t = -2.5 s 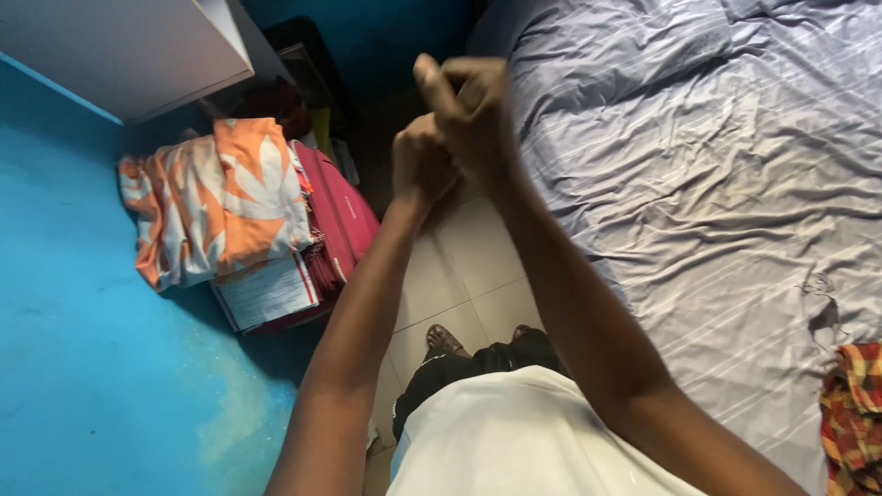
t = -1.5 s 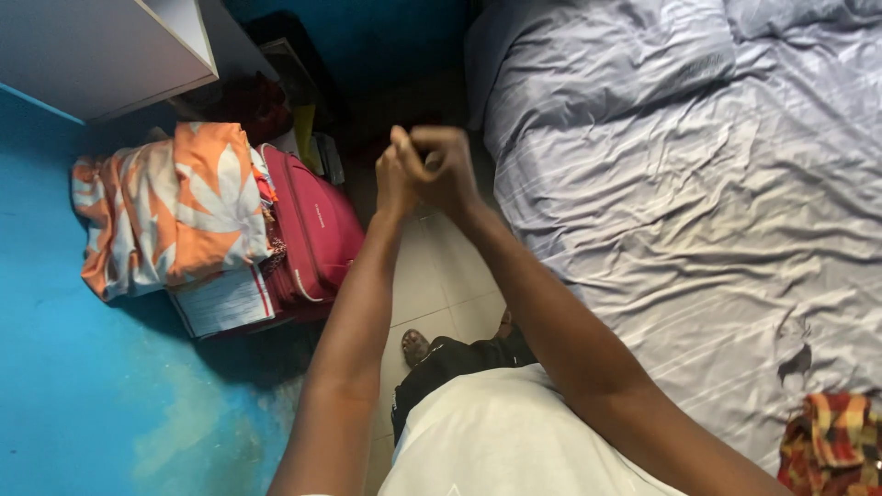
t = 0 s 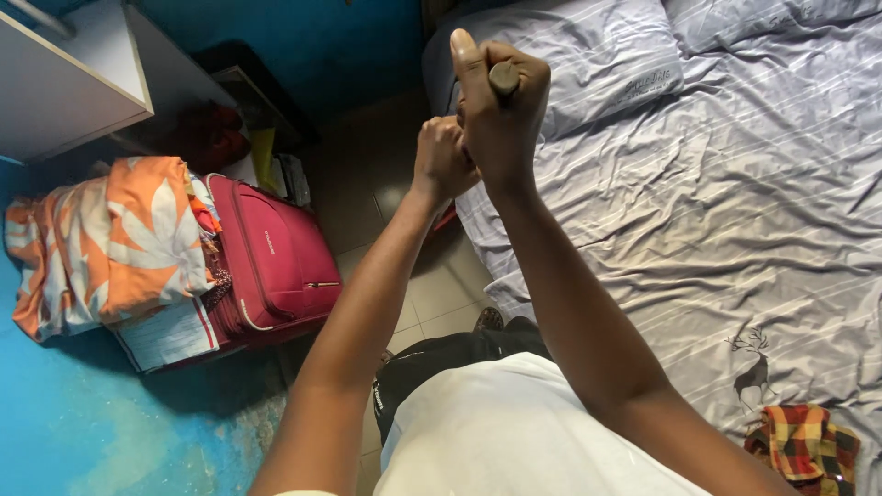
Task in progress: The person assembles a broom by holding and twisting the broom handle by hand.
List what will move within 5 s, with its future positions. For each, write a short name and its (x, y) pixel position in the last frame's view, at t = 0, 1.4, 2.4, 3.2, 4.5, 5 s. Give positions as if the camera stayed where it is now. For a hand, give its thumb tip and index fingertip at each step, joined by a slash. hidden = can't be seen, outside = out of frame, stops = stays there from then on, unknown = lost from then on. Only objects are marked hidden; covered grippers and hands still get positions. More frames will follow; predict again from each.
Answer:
broom with purple handle and red head: (464, 156) (419, 167) (387, 184) (343, 181) (342, 193) (384, 168)
left hand: (492, 141)/(468, 147) (461, 154)/(427, 163) (418, 170)/(406, 183) (384, 216)/(371, 201) (372, 162)/(359, 170) (416, 143)/(394, 166)
right hand: (457, 32)/(472, 98) (395, 60)/(427, 121) (325, 71)/(369, 133) (337, 216)/(355, 225) (300, 162)/(328, 187) (333, 71)/(350, 108)

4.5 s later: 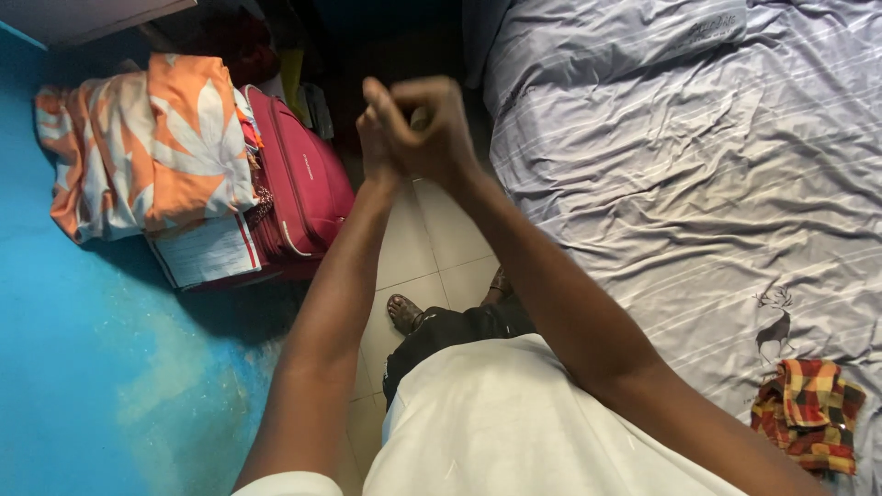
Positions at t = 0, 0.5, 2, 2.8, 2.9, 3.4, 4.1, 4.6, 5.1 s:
broom with purple handle and red head: (397, 138) (459, 111) (475, 116) (529, 119) (536, 111) (456, 117) (542, 123) (433, 119) (465, 123)
left hand: (425, 110)/(409, 117) (485, 90)/(457, 113) (492, 107)/(490, 96) (556, 116)/(528, 116) (563, 105)/(527, 115) (463, 152)/(476, 133) (553, 125)/(531, 130) (455, 121)/(448, 117) (495, 105)/(479, 111)
right hand: (371, 94)/(393, 127) outside/(455, 31) (484, 91)/(496, 103) outside/(558, 67) (580, 2)/(570, 73) (466, 155)/(479, 171) outside/(573, 46) (423, 130)/(434, 136) (458, 43)/(479, 98)

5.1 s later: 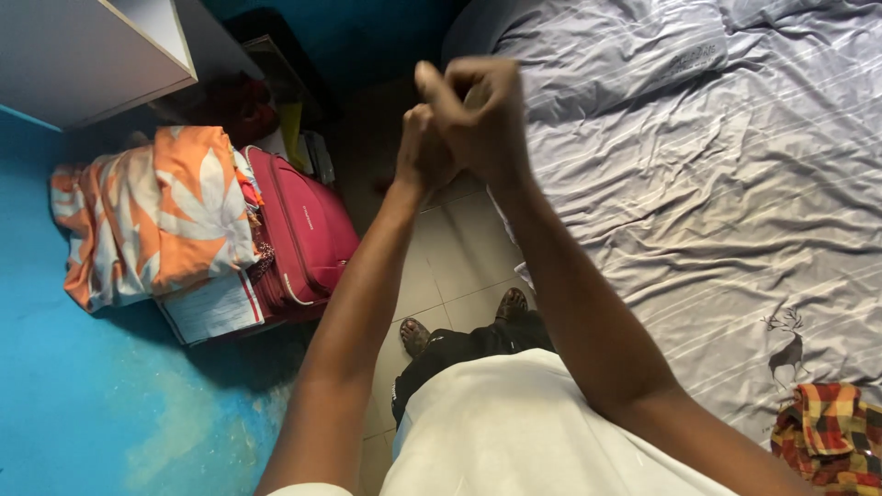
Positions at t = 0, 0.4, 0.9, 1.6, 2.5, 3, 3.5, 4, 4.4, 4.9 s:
broom with purple handle and red head: (444, 145) (452, 131) (385, 152) (417, 144) (403, 160) (404, 149) (378, 170) (425, 152) (392, 152) (475, 169)
left hand: (474, 126)/(459, 132) (496, 113)/(458, 125) (407, 183)/(408, 167) (457, 120)/(426, 139) (445, 139)/(420, 154) (428, 122)/(418, 133) (409, 151)/(376, 151) (454, 132)/(431, 153) (426, 168)/(419, 167) (499, 165)/(483, 167)
right hand: (427, 73)/(452, 122) (448, 12)/(462, 75) (379, 192)/(401, 202) (401, 47)/(432, 107) (366, 68)/(403, 124) (385, 82)/(412, 124) (351, 149)/(374, 168) (399, 37)/(416, 97) (390, 183)/(413, 199) (471, 46)/(485, 115)

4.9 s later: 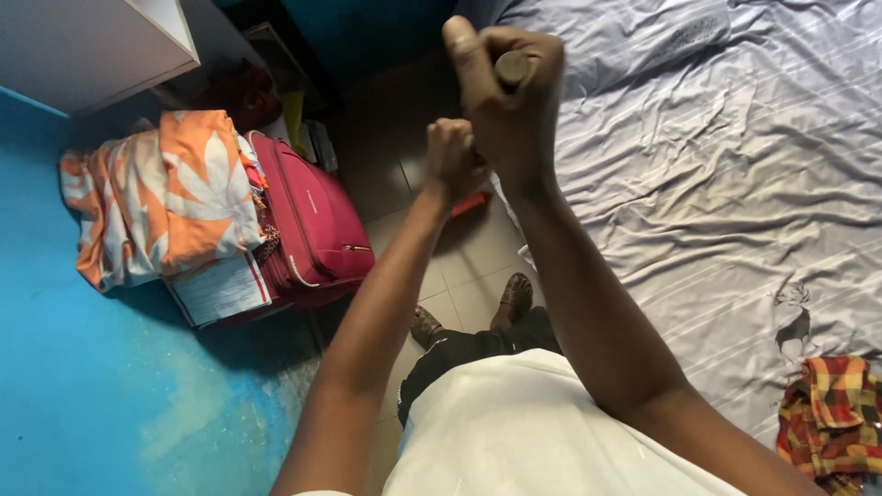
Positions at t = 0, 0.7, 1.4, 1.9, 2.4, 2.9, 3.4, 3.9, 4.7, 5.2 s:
broom with purple handle and red head: (470, 154) (442, 146) (549, 149) (459, 137) (518, 169) (464, 235) (417, 260) (479, 370) (436, 338) (471, 360)
left hand: (494, 150)/(479, 153) (462, 180)/(464, 161) (560, 149)/(540, 153) (475, 157)/(476, 145) (529, 167)/(512, 170) (486, 209)/(476, 209) (458, 264)/(462, 253) (515, 349)/(485, 345) (468, 310)/(454, 292) (475, 299)/(460, 311)
right hand: (459, 26)/(476, 97) (447, 178)/(464, 193) (587, 9)/(598, 87) (475, 147)/(492, 175) (553, 87)/(550, 134) (476, 200)/(485, 230) (436, 306)/(453, 338) (528, 331)/(523, 376) (427, 376)/(439, 388) (477, 377)/(488, 388)

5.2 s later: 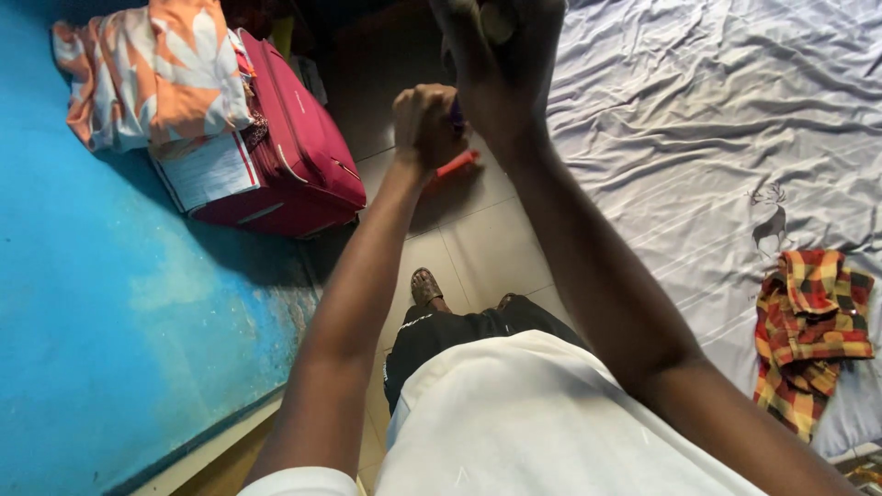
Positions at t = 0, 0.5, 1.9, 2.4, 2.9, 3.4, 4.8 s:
broom with purple handle and red head: (452, 118) (402, 141) (449, 151) (440, 122) (465, 133) (494, 99) (453, 120)
left hand: (461, 109)/(446, 122) (423, 162)/(417, 150) (466, 144)/(450, 144) (459, 106)/(449, 107) (488, 129)/(478, 125) (516, 89)/(494, 100) (477, 107)/(474, 97)
right hand: outside/(458, 37) (397, 173)/(424, 188) (404, 46)/(432, 69) (431, 60)/(460, 101) (461, 67)/(479, 109) (523, 13)/(538, 24) (465, 77)/(471, 85)

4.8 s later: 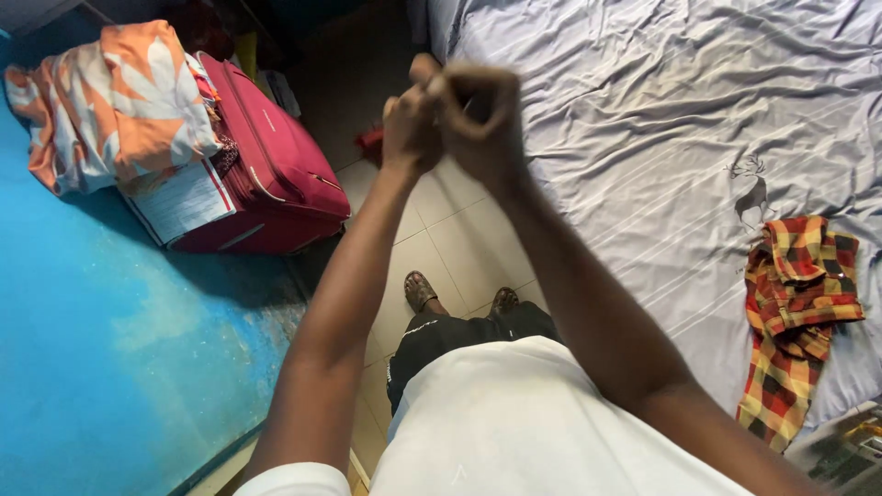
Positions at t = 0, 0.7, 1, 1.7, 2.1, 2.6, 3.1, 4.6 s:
broom with purple handle and red head: (427, 124) (448, 149) (400, 129) (444, 171) (454, 164) (420, 189) (497, 180) (413, 321)
left hand: (450, 108)/(446, 98) (469, 141)/(448, 155) (421, 107)/(407, 115) (457, 157)/(443, 170) (468, 128)/(448, 144) (451, 203)/(438, 193) (504, 141)/(485, 167) (423, 272)/(415, 267)
right hand: (436, 80)/(443, 87) (417, 21)/(439, 78) (391, 50)/(418, 51) (403, 77)/(454, 129) (473, 84)/(492, 83) (436, 239)/(452, 241) (508, 110)/(538, 152) (400, 349)/(429, 357)

